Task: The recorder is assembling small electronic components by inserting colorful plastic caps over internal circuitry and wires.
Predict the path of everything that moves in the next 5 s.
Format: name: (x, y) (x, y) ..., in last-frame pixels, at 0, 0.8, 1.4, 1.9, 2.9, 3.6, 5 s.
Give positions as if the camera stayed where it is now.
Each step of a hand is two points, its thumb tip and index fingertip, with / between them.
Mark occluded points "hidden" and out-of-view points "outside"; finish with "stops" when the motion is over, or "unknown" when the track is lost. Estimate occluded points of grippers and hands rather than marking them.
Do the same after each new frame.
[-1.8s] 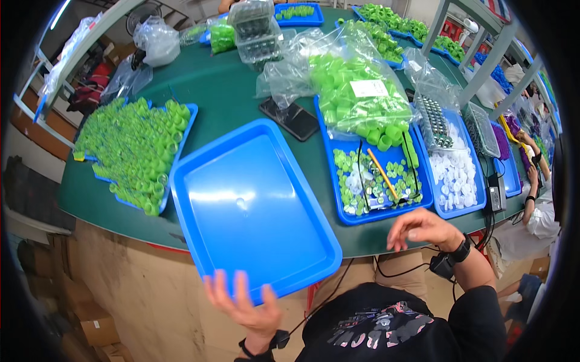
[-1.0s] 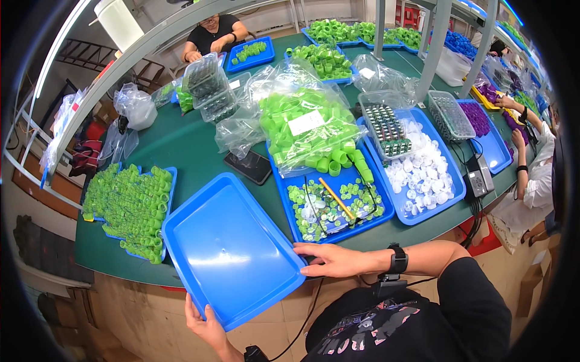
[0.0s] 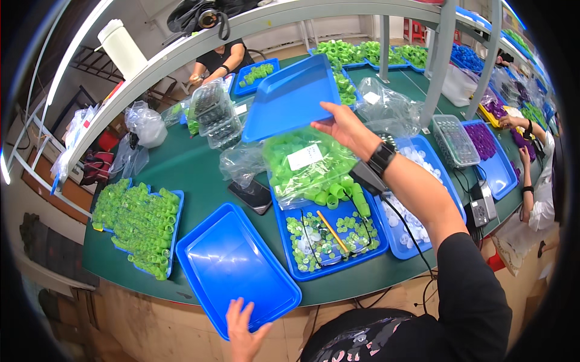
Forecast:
light blue plastic tray: (292, 98) (264, 103) stops
dark blue plastic tray: (237, 270) (232, 267) (237, 265) (235, 264) (322, 105) (310, 114) (310, 114)
light blue plastic tray: hidden hidden hidden hidden (235, 264) (226, 264) (226, 272)
black smartphone: (251, 195) (251, 195) (251, 195) (251, 195) (251, 195) (251, 195) (249, 182)
left hand: (262, 321)/(249, 307) (272, 309)/(258, 308) (213, 326)/(198, 323) (205, 320)/(207, 305) (192, 305)/(195, 294) (225, 303)/(211, 294) (273, 322)/(262, 314)
right hand: (320, 102)/(313, 105) (287, 246)/(288, 247) (280, 272)/(282, 274) (290, 257)/(290, 250) (365, 108)/(360, 113) (344, 112)/(347, 111) (250, 193)/(251, 166)

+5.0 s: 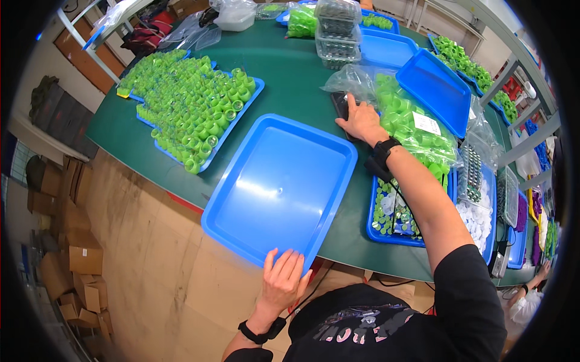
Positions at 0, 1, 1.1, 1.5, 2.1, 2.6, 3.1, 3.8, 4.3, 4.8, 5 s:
light blue plastic tray: (281, 192) (289, 172) stops
black-framed eyeglasses: (399, 222) (399, 222) (399, 222) (399, 222) (399, 226) (400, 227) (418, 229) (445, 236) (449, 234) stops
left hand: (306, 269)/(300, 256) (373, 265)/(380, 249) (383, 268)/(391, 252) unknown
right hand: (339, 121)/(352, 97) (498, 216)/(484, 200) (505, 234)/(493, 218) (530, 277)/(530, 258) (429, 217)/(434, 215) (430, 211)/(437, 197) (445, 219)/(455, 200) (475, 229)/(490, 213) (474, 237)/(490, 218) (472, 237)/(484, 220) (469, 237)/(479, 222)

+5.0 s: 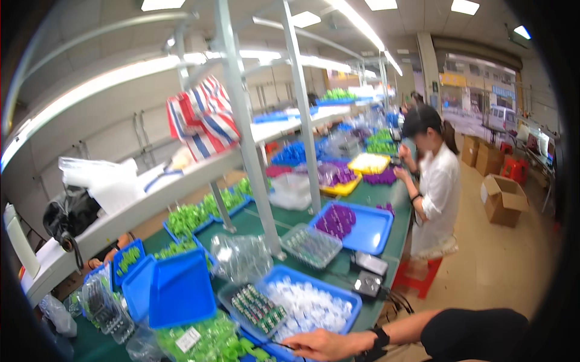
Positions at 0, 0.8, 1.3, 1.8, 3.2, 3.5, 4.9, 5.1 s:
black-framed eyeglasses: outside outside (280, 359) outside hidden hidden hidden hidden
right hand: (295, 353)/(283, 343) (296, 355)/(282, 341) (315, 328)/(308, 310) (353, 357)/(353, 342) (480, 344)/(487, 336) (454, 350)/(456, 346) (276, 310)/(276, 308) (278, 310)/(277, 309)

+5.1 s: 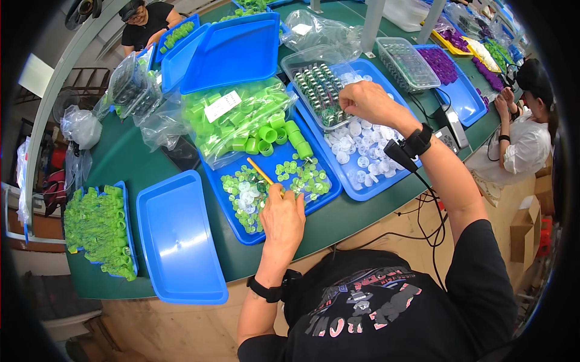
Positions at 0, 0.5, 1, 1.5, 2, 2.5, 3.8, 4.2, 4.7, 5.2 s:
orange stick tool: (265, 176) (238, 184) (236, 200) (238, 219) stops
strip of small green circuit boards with wires: hidden (337, 117) (338, 115) (343, 112) (295, 183) (218, 211) (270, 192) (284, 188) (287, 190) (294, 177)
left hand: (301, 198)/(290, 195) (251, 218)/(248, 214) (242, 229)/(237, 223) (278, 192)/(264, 173) (295, 185)/(293, 173) (207, 225)/(205, 214) (265, 199)/(260, 189) (283, 189)/(281, 185) (293, 185)/(291, 182) (290, 176)/(286, 175)
right hand: (349, 107)/(349, 106) (346, 105)/(346, 102) (344, 97)/(346, 94) (344, 95)/(347, 91) (315, 190)/(313, 183) (289, 182)/(284, 175) (278, 176)/(269, 184) (293, 182)/(287, 175) (299, 180)/(295, 185) (306, 171)/(306, 170)

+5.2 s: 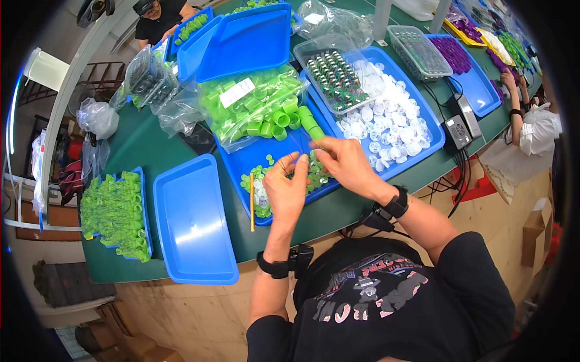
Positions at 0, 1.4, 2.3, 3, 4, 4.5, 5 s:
strip of small green circuit boards with wires: (352, 98) (352, 98) (329, 91) (315, 168) (300, 163) (305, 167) (296, 164)
left hand: (303, 160)/(299, 159) (299, 170)/(293, 157) (299, 168)/(295, 153) (312, 172)/(312, 167) (297, 170)/(298, 154) (299, 170)/(298, 159) (294, 166)/(294, 159)
right hand: (318, 155)/(318, 154) (310, 170)/(316, 167) (344, 101)/(347, 99) (320, 167)/(316, 162) (315, 157)/(314, 148) (309, 167)/(314, 162) (303, 159)/(312, 159)

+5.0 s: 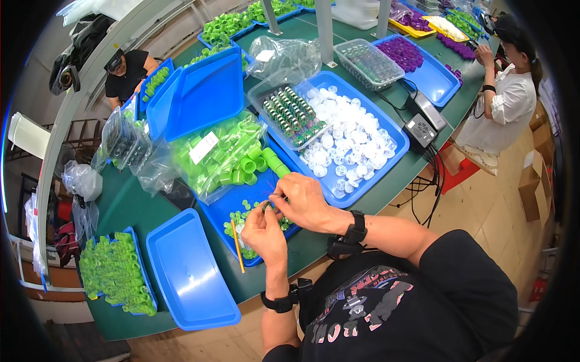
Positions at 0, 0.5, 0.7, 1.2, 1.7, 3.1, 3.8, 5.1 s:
strip of small green circuit boards with wires: (308, 133) (308, 133) (304, 135) (306, 136) (290, 161) (285, 206) (292, 204) hidden
left hand: (269, 206)/(268, 200) (270, 219)/(260, 205) (265, 221)/(257, 209) (278, 208)/(277, 198) (283, 191)/(274, 176) (277, 207)/(276, 195) (271, 204)/(278, 201) (255, 206)/(249, 193)
right hand: (276, 198)/(283, 196) (306, 129)/(304, 120) (316, 127)/(313, 122) (313, 142)/(315, 133) (296, 164)/(293, 147) (282, 194)/(290, 191) (280, 202)/(286, 196) (303, 114)/(302, 113)

